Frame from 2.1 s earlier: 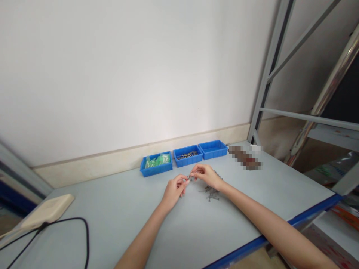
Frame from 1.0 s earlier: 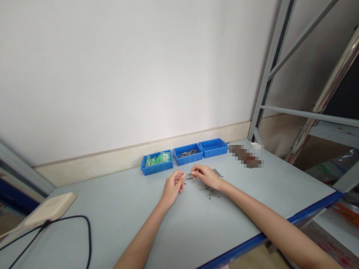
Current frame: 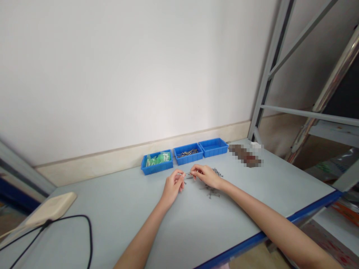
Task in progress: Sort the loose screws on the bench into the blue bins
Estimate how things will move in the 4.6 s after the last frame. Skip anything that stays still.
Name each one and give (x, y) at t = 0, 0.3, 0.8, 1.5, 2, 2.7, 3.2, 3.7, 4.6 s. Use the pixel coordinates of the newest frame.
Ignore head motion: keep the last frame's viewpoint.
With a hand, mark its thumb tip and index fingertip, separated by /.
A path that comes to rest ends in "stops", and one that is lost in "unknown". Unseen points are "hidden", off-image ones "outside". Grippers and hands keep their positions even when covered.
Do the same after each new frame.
gray metal screw: (188, 174) (188, 173) (201, 168) hidden hidden hidden hidden hidden hidden
gray metal screw: hidden hidden hidden (194, 172) (189, 174) (188, 173) (188, 174) (192, 185) hidden
left hand: (186, 174)/(185, 177) (183, 173)/(184, 180) (182, 172)/(183, 181) (186, 176)/(187, 183) (189, 177)/(188, 181) (185, 174)/(184, 179) (185, 173)/(183, 180) (182, 172)/(181, 184) (182, 174)/(182, 185)
right hand: (192, 172)/(193, 178) (191, 171)/(195, 179) (197, 168)/(197, 166) (196, 177)/(192, 174) (190, 173)/(191, 172) (191, 171)/(193, 177) (191, 172)/(194, 180) (193, 181)/(196, 185) (200, 177)/(202, 176)

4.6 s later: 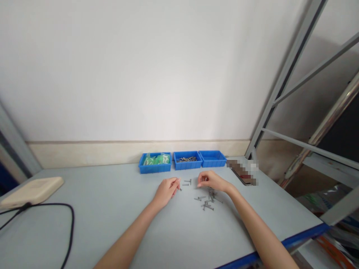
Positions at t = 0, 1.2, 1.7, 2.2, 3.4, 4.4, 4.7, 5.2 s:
gray metal screw: (197, 187) (187, 181) (187, 180) (187, 180) (193, 183) (186, 183) (186, 180) (187, 179)
right hand: (198, 186)/(199, 185) (189, 182)/(191, 190) (190, 180)/(193, 186) (190, 180)/(191, 184) (193, 183)/(191, 180) (188, 183)/(186, 185) (188, 182)/(187, 183) (188, 182)/(189, 183)

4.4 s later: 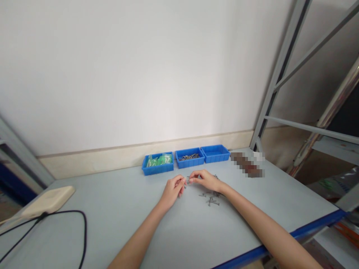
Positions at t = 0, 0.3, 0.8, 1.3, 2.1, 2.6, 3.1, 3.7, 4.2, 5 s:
short gray metal screw: (187, 183) (187, 183) (187, 183) (187, 183) (187, 183) (187, 179) (186, 180) (188, 179) (196, 160) hidden
short gray metal screw: (188, 177) (188, 177) (188, 177) (188, 177) (188, 177) (188, 177) (188, 177) (188, 177) (188, 177) (184, 183)
left hand: (186, 179)/(185, 187) (187, 180)/(187, 185) (187, 181)/(188, 186) (188, 181)/(185, 190) (182, 176)/(182, 185) (185, 180)/(185, 183) (186, 179)/(185, 186) (186, 179)/(185, 183) (181, 175)/(183, 178) (181, 176)/(181, 180)
right hand: (190, 181)/(189, 183) (191, 180)/(190, 181) (190, 179)/(191, 180) (191, 185)/(193, 187) (191, 180)/(190, 175) (190, 177)/(189, 178) (188, 180)/(189, 185) (189, 179)/(189, 180) (197, 159)/(199, 166) (188, 182)/(188, 182)

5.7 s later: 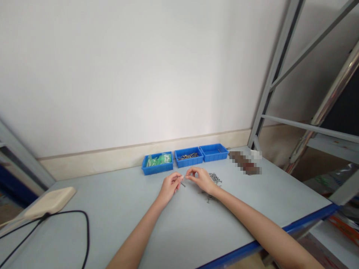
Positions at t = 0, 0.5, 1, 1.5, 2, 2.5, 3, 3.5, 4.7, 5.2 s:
short gray metal screw: (185, 176) (184, 177) (186, 177) (209, 148) hidden hidden hidden hidden hidden hidden
short dark metal screw: (183, 185) (183, 185) (183, 185) (183, 185) (184, 184) (186, 180) (187, 178) (187, 178) hidden hidden
right hand: (186, 176)/(186, 176) (186, 178)/(186, 178) (186, 177)/(187, 178) (204, 149)/(205, 155) (183, 188)/(185, 181) (188, 179)/(187, 179) stops

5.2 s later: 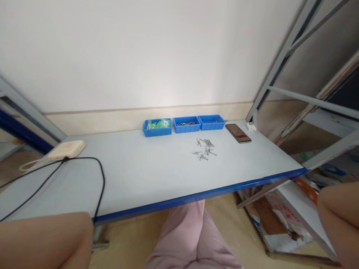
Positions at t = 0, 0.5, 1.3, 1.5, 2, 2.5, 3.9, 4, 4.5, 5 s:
gray metal screw: hidden hidden (199, 135) (186, 131) (180, 139) (178, 140) (200, 119) (210, 116) hidden hidden
gray metal screw: hidden hidden hidden hidden hidden hidden hidden hidden (197, 141) (190, 136)

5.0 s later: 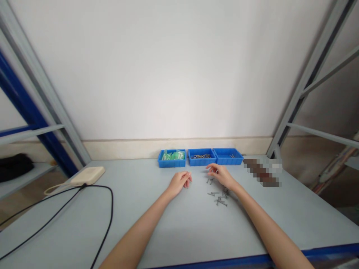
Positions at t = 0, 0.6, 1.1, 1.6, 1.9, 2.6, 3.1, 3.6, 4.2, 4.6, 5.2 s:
gray metal screw: (207, 171) (198, 176) (198, 177) (198, 177) (200, 177) (214, 179) hidden hidden hidden hidden hidden
gray metal screw: hidden hidden hidden hidden hidden hidden (211, 174) (201, 177) (198, 178) stops
left hand: (193, 172)/(192, 181) (199, 177)/(197, 184) (197, 176)/(195, 185) (198, 177)/(196, 184) (197, 176)/(196, 183) (197, 177)/(197, 184) (197, 178)/(197, 186) (198, 179)/(199, 179) (198, 178)/(197, 182) stops
right hand: (209, 173)/(207, 170) (200, 175)/(199, 178) (200, 177)/(199, 182) (199, 177)/(200, 180) (202, 176)/(202, 179) (217, 181)/(215, 180) (215, 173)/(207, 170) (203, 175)/(204, 176) (199, 176)/(200, 180) stops

